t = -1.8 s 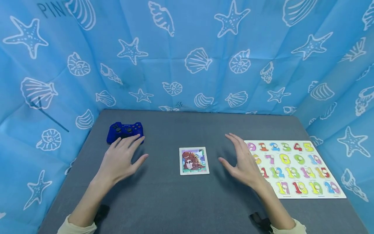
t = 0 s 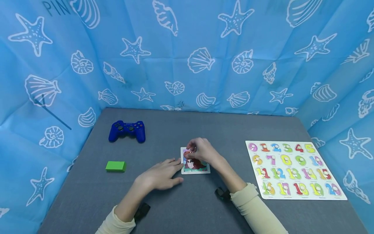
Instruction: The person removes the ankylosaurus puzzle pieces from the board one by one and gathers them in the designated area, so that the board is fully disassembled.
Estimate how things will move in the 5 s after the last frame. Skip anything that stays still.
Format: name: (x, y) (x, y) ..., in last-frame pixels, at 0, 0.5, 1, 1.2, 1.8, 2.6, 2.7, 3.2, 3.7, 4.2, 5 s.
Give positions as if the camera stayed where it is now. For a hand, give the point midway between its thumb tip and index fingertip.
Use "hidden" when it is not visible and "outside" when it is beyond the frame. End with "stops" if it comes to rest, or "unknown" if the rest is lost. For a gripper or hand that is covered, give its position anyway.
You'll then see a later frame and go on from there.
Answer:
purple and red-brown corner puzzle piece: (186, 153) (186, 153) (186, 153) (186, 153) (187, 153) (187, 153) (187, 153) (187, 152) (191, 152) (209, 148) (214, 148)
right hand: (190, 154) (191, 154) (191, 154) (191, 154) (191, 154) (191, 154) (191, 154) (190, 153) (194, 152) (212, 146) (218, 146)

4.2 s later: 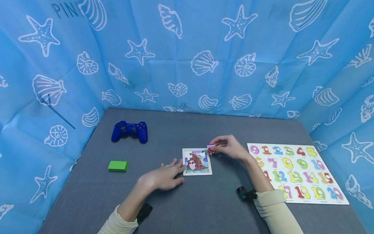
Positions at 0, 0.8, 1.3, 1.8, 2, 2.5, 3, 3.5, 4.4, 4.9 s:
pink and brown edge puzzle piece: (196, 154) (196, 154) (196, 154) (196, 154) (196, 154) (196, 154) (196, 153) (196, 153) (214, 149) (226, 150)
right hand: (214, 147) (220, 148) (218, 149) (204, 152) (198, 153) (195, 155) (196, 155) (197, 153) (216, 148) (228, 149)

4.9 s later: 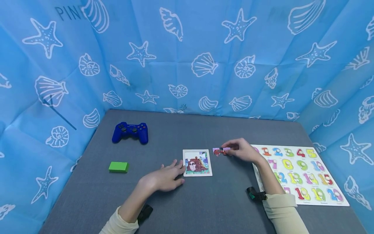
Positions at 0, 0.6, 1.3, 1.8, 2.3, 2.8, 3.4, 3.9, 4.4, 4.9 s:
purple and green corner puzzle piece: (204, 155) (204, 155) (204, 155) (204, 155) (203, 156) (204, 155) (204, 153) (224, 151) (236, 153) (236, 151)
right hand: (228, 150) (228, 149) (222, 150) (210, 154) (205, 158) (205, 158) (208, 154) (229, 151) (239, 152) (239, 151)

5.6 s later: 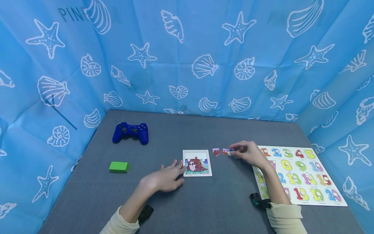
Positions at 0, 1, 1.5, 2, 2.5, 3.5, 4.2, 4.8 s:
blue edge puzzle piece with dinosaur face: (190, 163) (190, 163) (190, 163) (190, 162) (190, 162) (214, 161) (219, 162) (218, 162)
right hand: (235, 151) (195, 160) (191, 162) (191, 162) (193, 161) (219, 160) (222, 161) (222, 160)

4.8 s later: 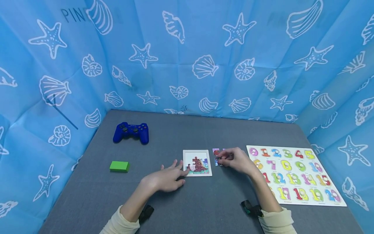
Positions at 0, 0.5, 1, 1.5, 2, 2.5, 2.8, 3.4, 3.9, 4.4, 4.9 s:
right hand: (222, 160) (212, 159) (201, 161) (199, 162) (199, 162) (200, 163) (200, 163) (200, 161) (203, 159) (200, 162) (206, 158)

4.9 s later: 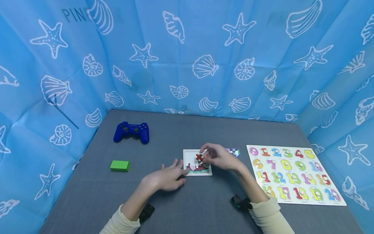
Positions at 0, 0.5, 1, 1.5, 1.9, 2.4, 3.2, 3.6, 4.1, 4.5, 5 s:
red-brown interior puzzle piece: (199, 158) (224, 155) (228, 160) (228, 160) hidden hidden hidden hidden hidden (228, 161) (228, 161)
blue edge puzzle piece with dinosaur tail: hidden (204, 162) (204, 162) (204, 162) (204, 162) (204, 162) (205, 161) (206, 161) (219, 160) (238, 159) (238, 161)
right hand: (206, 157) (228, 155) (232, 161) (231, 158) (218, 160) (205, 162) (206, 163) (207, 164) (222, 161) (239, 159) (239, 161)

